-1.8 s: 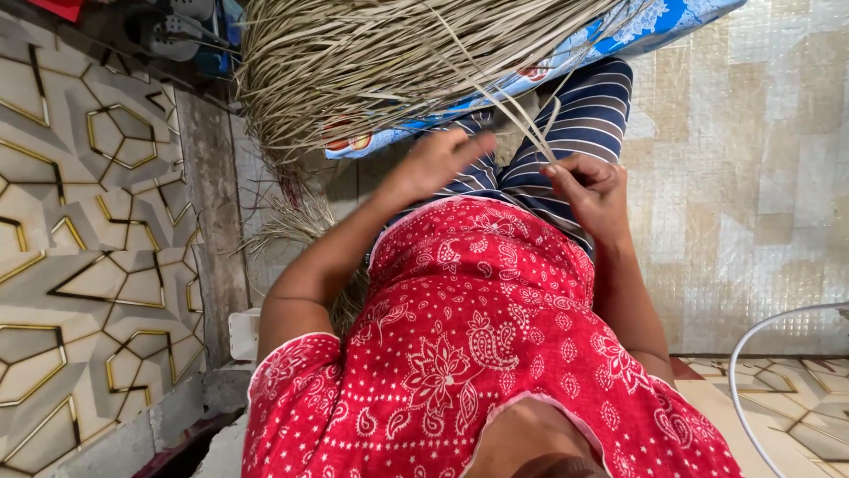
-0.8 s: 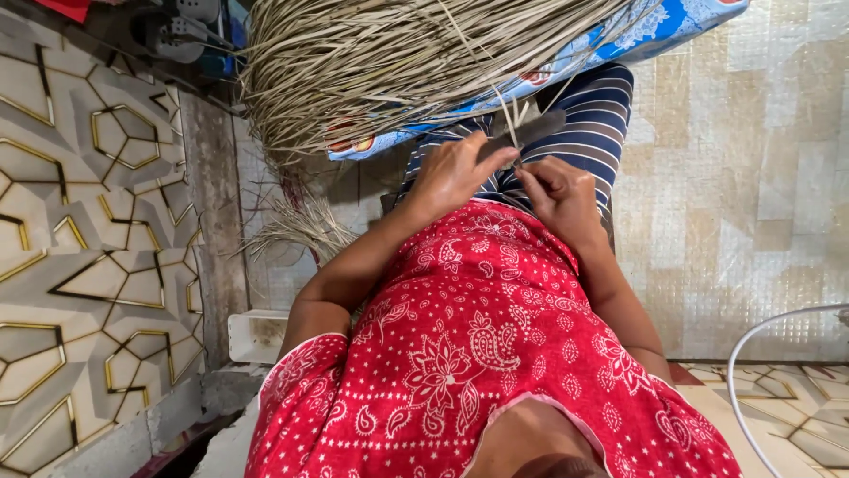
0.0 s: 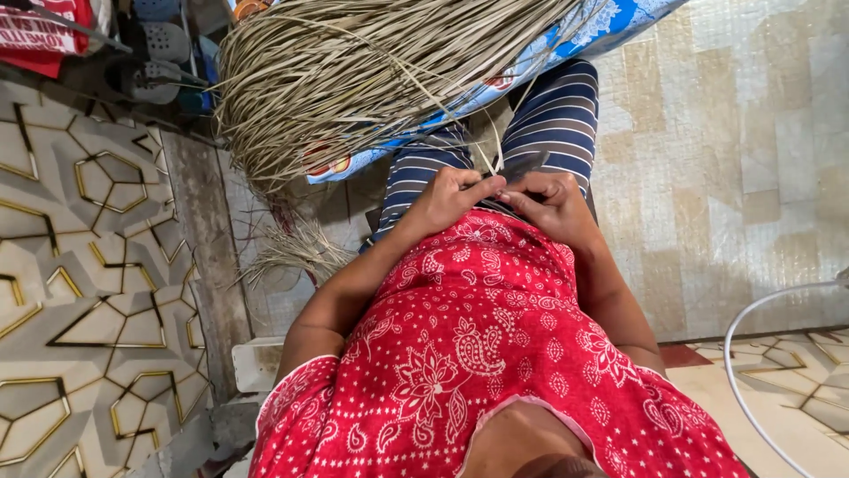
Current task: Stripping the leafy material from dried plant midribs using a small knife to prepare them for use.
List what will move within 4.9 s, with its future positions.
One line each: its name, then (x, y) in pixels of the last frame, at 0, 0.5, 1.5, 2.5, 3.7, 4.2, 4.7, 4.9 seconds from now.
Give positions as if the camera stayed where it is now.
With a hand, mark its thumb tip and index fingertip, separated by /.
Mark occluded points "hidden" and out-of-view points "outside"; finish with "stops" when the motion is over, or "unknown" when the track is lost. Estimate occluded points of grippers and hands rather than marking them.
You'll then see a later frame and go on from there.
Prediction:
small knife: (496, 174) (394, 114) (502, 147) (522, 162) (537, 182) (509, 167) (340, 105) (443, 154)
split dried leaf strip: (497, 149) (498, 155) (500, 148) (583, 142) (523, 164) (523, 178) (540, 182) (574, 162)
left hand: (498, 182)/(471, 203) (394, 100)/(393, 160) (508, 159)/(496, 179) (511, 167)/(516, 181) (537, 200)/(520, 205) (502, 174)/(495, 206) (327, 108)/(354, 141) (434, 167)/(443, 165)
right hand: (499, 194)/(501, 199) (537, 191)/(537, 196) (506, 177)/(506, 187) (576, 179)/(579, 199) (537, 208)/(538, 214) (544, 217)/(542, 222) (579, 220)/(582, 231) (591, 191)/(591, 205)

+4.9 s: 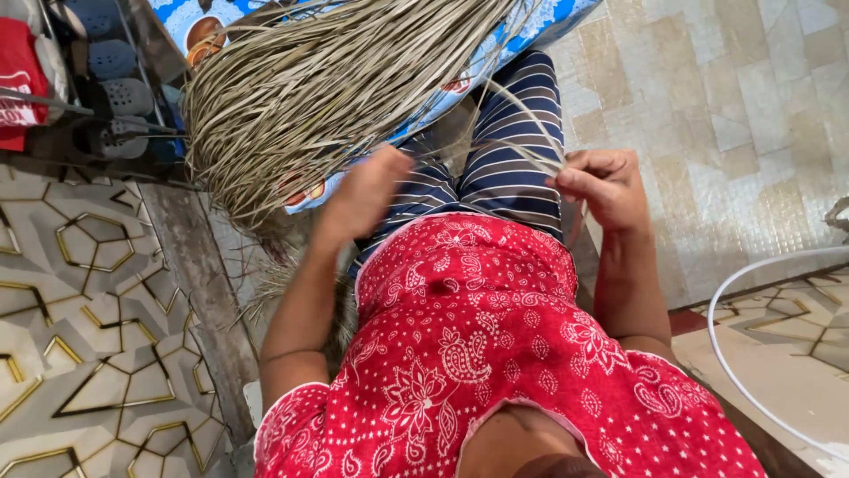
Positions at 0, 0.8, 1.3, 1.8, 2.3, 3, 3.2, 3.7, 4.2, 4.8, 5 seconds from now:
small knife: (405, 162) (471, 178) (499, 164) (463, 164) (377, 110) (515, 147) (513, 152) (290, 53) (435, 170) (435, 136) (427, 139)
split dried leaf strip: (533, 149) (524, 136) (489, 152) (489, 169) (535, 131) (520, 139) (520, 144) (513, 133) (512, 117) (478, 136) (466, 137)
left hand: (397, 176)/(407, 172) (469, 187)/(447, 199) (496, 172)/(474, 201) (464, 154)/(458, 203) (363, 104)/(387, 153) (516, 149)/(496, 187) (509, 148)/(493, 193) (282, 24)/(301, 92) (453, 189)/(447, 205) (468, 147)/(477, 140) (456, 149)/(467, 141)
right hand: (554, 174)/(557, 188) (527, 169)/(529, 176) (496, 189)/(496, 194) (509, 201)/(510, 204) (553, 165)/(557, 178) (520, 167)/(522, 172) (526, 171)/(527, 178) (577, 172)/(574, 174) (514, 144)/(507, 147) (477, 158)/(474, 167) (466, 161)/(465, 170)

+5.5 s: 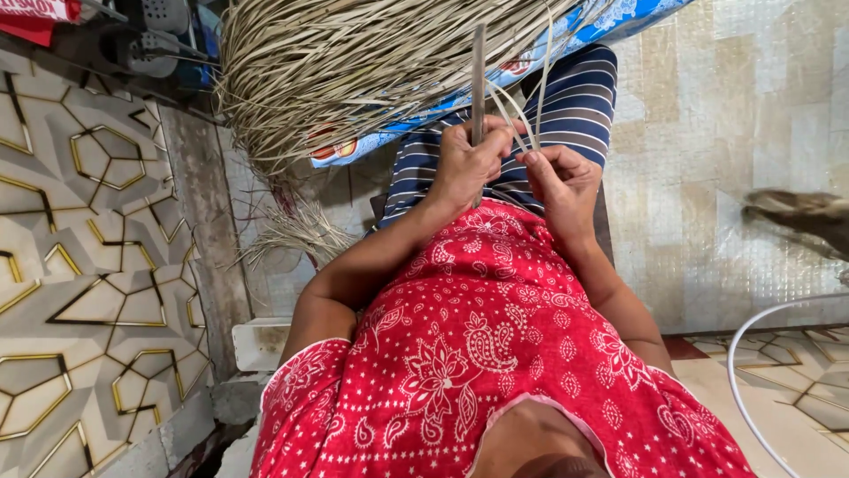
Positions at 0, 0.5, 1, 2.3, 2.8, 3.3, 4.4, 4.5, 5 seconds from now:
small knife: (478, 117) (474, 119) (458, 117) (467, 118) (436, 102) (381, 65) (470, 106) (474, 109) (408, 82)
split dried leaf strip: (528, 127) (523, 127) (510, 132) (516, 131) (511, 138) (512, 139) (513, 139) (513, 139) (502, 135)
left hand: (509, 134)/(520, 132) (506, 140)/(518, 134) (494, 135)/(499, 137) (505, 135)/(510, 134) (478, 117)/(478, 119) (422, 60)/(432, 55) (511, 125)/(501, 127) (516, 126)/(504, 127) (455, 81)/(451, 86)
right hand: (525, 153)/(518, 158) (520, 154)/(514, 161) (510, 156)/(507, 164) (514, 152)/(509, 159) (516, 167)/(513, 176) (531, 185)/(525, 190) (521, 173)/(522, 182) (525, 173)/(524, 182) (527, 179)/(527, 186)

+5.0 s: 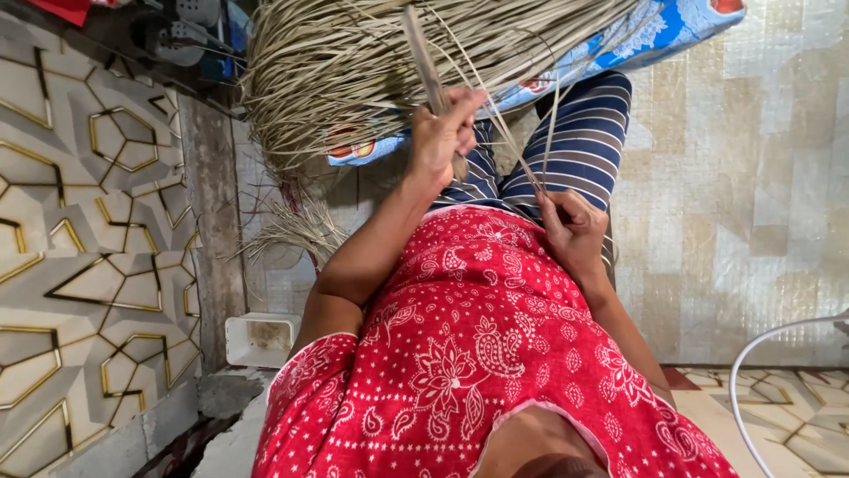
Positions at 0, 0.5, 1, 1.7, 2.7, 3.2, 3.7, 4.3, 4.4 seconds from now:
small knife: (435, 93) (447, 104) (513, 138) (481, 81) (503, 123) (489, 134) (478, 127) (498, 138) (494, 137)
split dried leaf strip: (520, 151) (535, 145) (542, 140) (539, 136) (548, 125) (531, 126) (521, 131) (540, 116) (532, 118)
left hand: (480, 96)/(475, 100) (480, 113)/(479, 128) (551, 156)/(549, 159) (532, 103)/(519, 123) (548, 139)/(543, 137) (533, 139)/(532, 139) (518, 125)/(520, 135) (544, 155)/(536, 141) (533, 151)/(532, 141)
right hand: (540, 196)/(539, 203) (543, 188)/(543, 196) (538, 172)/(534, 181) (570, 197)/(562, 197) (552, 139)/(550, 138) (537, 144)/(536, 147) (524, 147)/(527, 152) (540, 127)/(539, 132) (529, 131)/(527, 134)

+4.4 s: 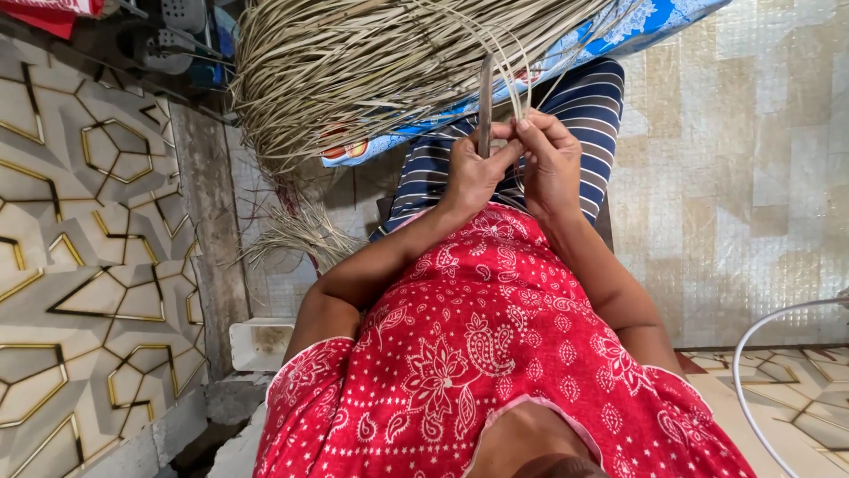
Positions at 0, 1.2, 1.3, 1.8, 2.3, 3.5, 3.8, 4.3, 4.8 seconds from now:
small knife: (484, 130) (491, 137) (491, 138) (491, 136) (491, 140) (510, 150) (497, 151) (477, 136) (477, 136)
split dried leaf strip: (521, 109) (532, 132) (531, 134) (527, 132) (530, 132) (553, 157) (535, 158) (515, 125) (515, 131)
left hand: (524, 142)/(523, 132) (533, 154)/(529, 154) (531, 153)/(529, 153) (530, 153)/(526, 151) (532, 155)/(529, 153) (544, 177)/(542, 175) (532, 167)/(529, 171) (515, 140)/(513, 144) (522, 141)/(520, 141)
right hand: (519, 122)/(517, 125) (532, 134)/(527, 129) (532, 133)/(529, 131) (527, 129)/(522, 129) (528, 106)/(524, 108) unknown

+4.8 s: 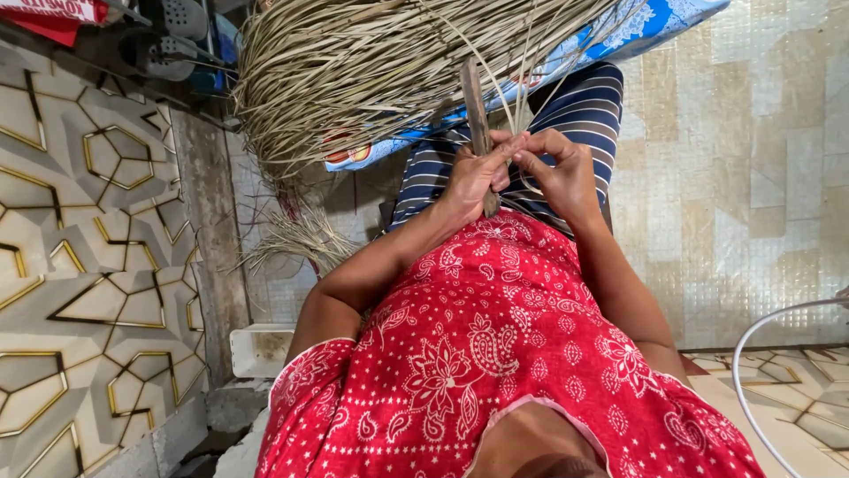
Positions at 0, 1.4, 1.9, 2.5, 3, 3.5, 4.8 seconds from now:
small knife: (479, 135) (485, 131) (322, 81) (468, 163) (468, 191) (470, 175) hidden
split dried leaf strip: (516, 130) (516, 152) (541, 114) (495, 136) (497, 136) (498, 144) (601, 121)
left hand: (523, 140)/(521, 140) (521, 164)/(523, 160) (310, 45)/(331, 17) (477, 170)/(477, 180) (501, 148)/(504, 173) (486, 144)/(490, 173) outside/(294, 11)
right hand: (509, 158)/(515, 150) (528, 182)/(524, 185) (555, 141)/(552, 148) (508, 151)/(509, 154) (509, 157)/(510, 160) (520, 167)/(524, 168) (629, 178)/(628, 184)

